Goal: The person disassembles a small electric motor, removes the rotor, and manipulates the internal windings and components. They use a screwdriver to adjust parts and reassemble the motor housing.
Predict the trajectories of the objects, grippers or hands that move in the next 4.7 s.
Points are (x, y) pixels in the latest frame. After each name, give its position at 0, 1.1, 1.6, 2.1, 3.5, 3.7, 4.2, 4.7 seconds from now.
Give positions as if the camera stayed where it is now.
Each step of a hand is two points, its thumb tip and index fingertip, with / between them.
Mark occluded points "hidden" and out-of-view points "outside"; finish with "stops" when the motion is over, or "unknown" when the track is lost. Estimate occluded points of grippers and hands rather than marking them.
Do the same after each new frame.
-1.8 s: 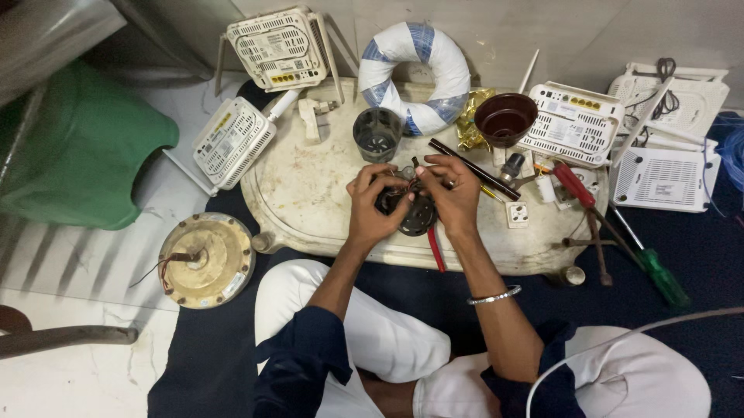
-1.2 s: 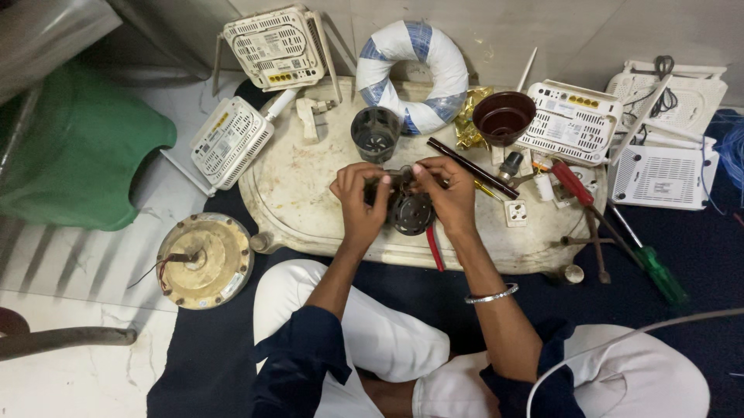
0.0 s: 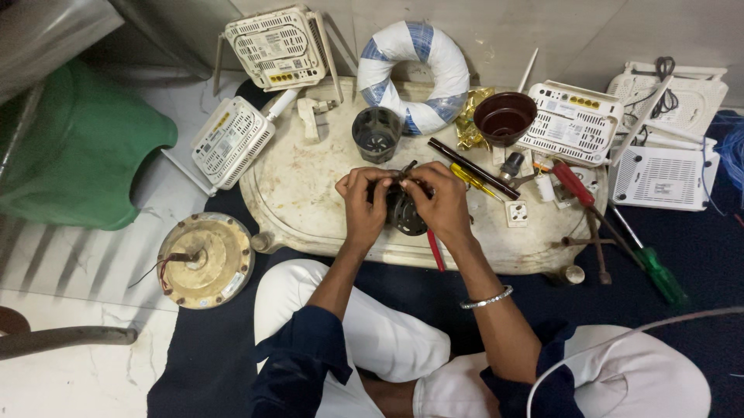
small dark electric motor: (406, 208) (404, 203) (402, 204) (395, 203) (385, 200) (389, 206) stops
curled black insulation piece: (408, 170) hidden hidden (344, 178) (345, 181) (338, 185) (418, 140) (435, 81)
left hand: (388, 181)/(388, 179) (375, 173)/(377, 161) (379, 185)/(378, 182) (360, 166)/(352, 160) (363, 166)/(351, 171) (348, 161)/(336, 167) (355, 163)/(352, 166) (344, 163)/(344, 165)
right hand: (405, 184)/(409, 175) (414, 176)/(421, 162) (414, 177)/(417, 163) (409, 178)/(406, 155) (369, 235)/(373, 223) (372, 211)/(376, 210) (424, 155)/(414, 144) (433, 100)/(423, 83)

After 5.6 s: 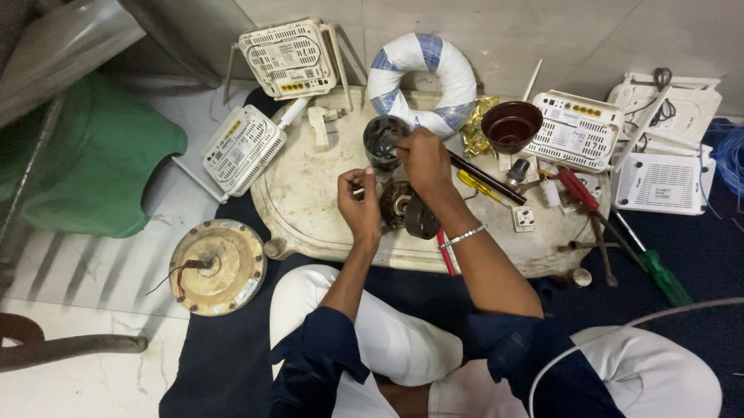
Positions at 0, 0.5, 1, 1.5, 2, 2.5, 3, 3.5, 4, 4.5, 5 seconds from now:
small dark electric motor: (408, 209) (408, 209) (417, 210) (428, 210) (429, 209) (425, 212) (420, 211) (421, 213) stops
small black tape scrap: hidden hidden hidden hidden hidden (415, 179) (401, 173) (405, 181) (401, 179) hidden hidden
left hand: (370, 170)/(366, 174) (374, 172)/(371, 179) (409, 197)/(413, 183) (434, 201)/(427, 186) (422, 202)/(426, 183) (415, 191)/(410, 188) (403, 184)/(403, 179) (407, 190)/(408, 182) (405, 185)/(404, 181) (422, 201)/(419, 183) (423, 200)/(420, 186)
right hand: (399, 151)/(396, 144) (401, 156)/(390, 136) (431, 188)/(428, 171) (442, 204)/(441, 188) (435, 198)/(436, 183) (437, 193)/(436, 186) (435, 196)/(437, 187) (430, 200)/(426, 189) (425, 206)/(426, 180) (430, 197)/(427, 187) (436, 195)/(435, 189)

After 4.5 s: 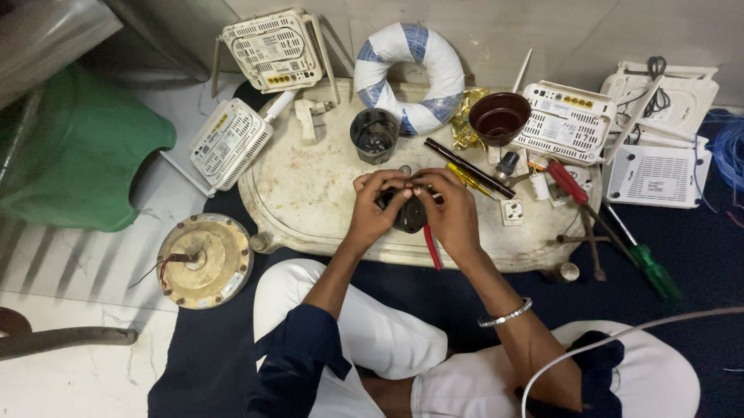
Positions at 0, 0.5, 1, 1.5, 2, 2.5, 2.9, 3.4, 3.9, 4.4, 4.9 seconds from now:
left hand: (410, 194)/(407, 176) (412, 194)/(409, 179) (412, 193)/(407, 189) (411, 193)/(408, 189) (408, 194)/(406, 190) (408, 188)/(401, 180) (407, 187)/(403, 178) (400, 183)/(399, 181) (402, 188)/(400, 180) (398, 185)/(394, 178) (395, 182)/(397, 175)

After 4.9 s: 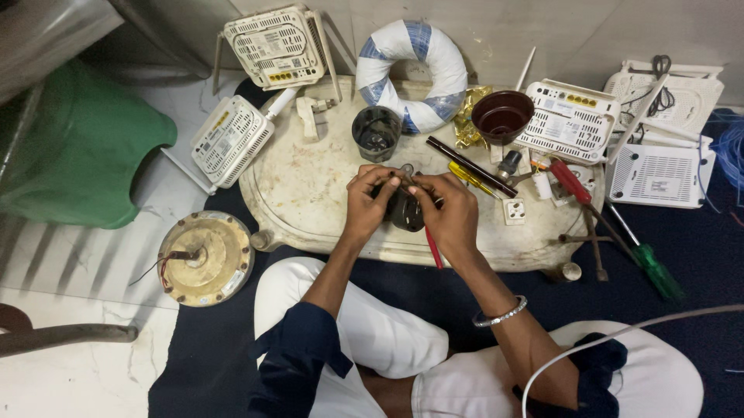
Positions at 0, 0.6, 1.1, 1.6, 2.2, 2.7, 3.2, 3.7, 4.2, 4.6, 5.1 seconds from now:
right hand: (413, 189)/(416, 178) (417, 188)/(415, 186) (417, 183)/(413, 181) (409, 190)/(413, 181) (416, 186)/(415, 185) (415, 187)/(416, 185) (414, 185)/(418, 187) (414, 188)/(421, 188) (408, 192)/(417, 181) (415, 190)/(423, 189) (416, 194)/(424, 196)

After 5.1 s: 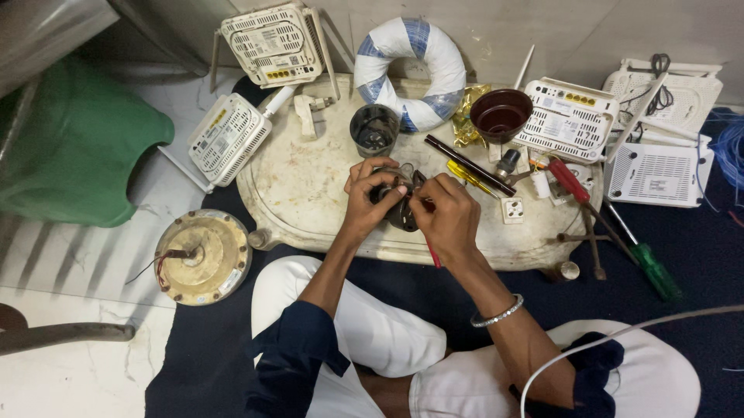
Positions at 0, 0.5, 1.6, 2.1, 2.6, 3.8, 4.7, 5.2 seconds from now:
left hand: (405, 191)/(402, 185) (404, 189)/(402, 184) (410, 191)/(407, 182) (393, 186)/(400, 180) (386, 184)/(394, 179) (402, 189)/(406, 166) (359, 157)/(358, 150) (405, 199)/(401, 181)
right hand: (415, 194)/(423, 197) (414, 195)/(420, 198) (416, 191)/(420, 189) (414, 193)/(414, 196) (409, 201)/(408, 202) (425, 186)/(424, 183) (422, 192)/(420, 189) (418, 187)/(419, 177)

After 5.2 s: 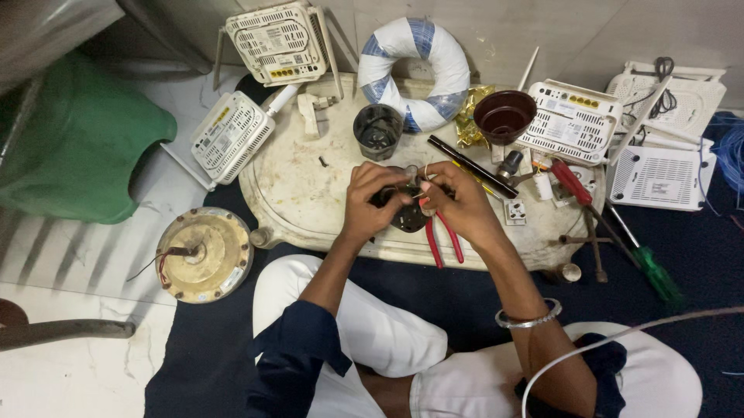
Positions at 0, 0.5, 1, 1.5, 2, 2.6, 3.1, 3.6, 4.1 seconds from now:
white capacitor with pink end and wires: (425, 203) (426, 198) (423, 196) (418, 207) (421, 201) (419, 209) (402, 176) (414, 161) (386, 139)
left hand: (408, 198)/(405, 180) (399, 182)/(396, 180) (408, 186)/(407, 180) (390, 171)/(388, 168) (408, 184)/(407, 172) (393, 176)/(393, 175) (409, 184)/(403, 159) (410, 179)/(395, 171) (412, 190)/(411, 182)
right hand: (422, 186)/(422, 176) (430, 175)/(443, 164) (429, 175)/(432, 171) (417, 191)/(420, 192) (419, 184)/(415, 186) (410, 197)/(415, 186) (410, 185)/(415, 179) (430, 167)/(435, 168) (406, 141)/(410, 141)

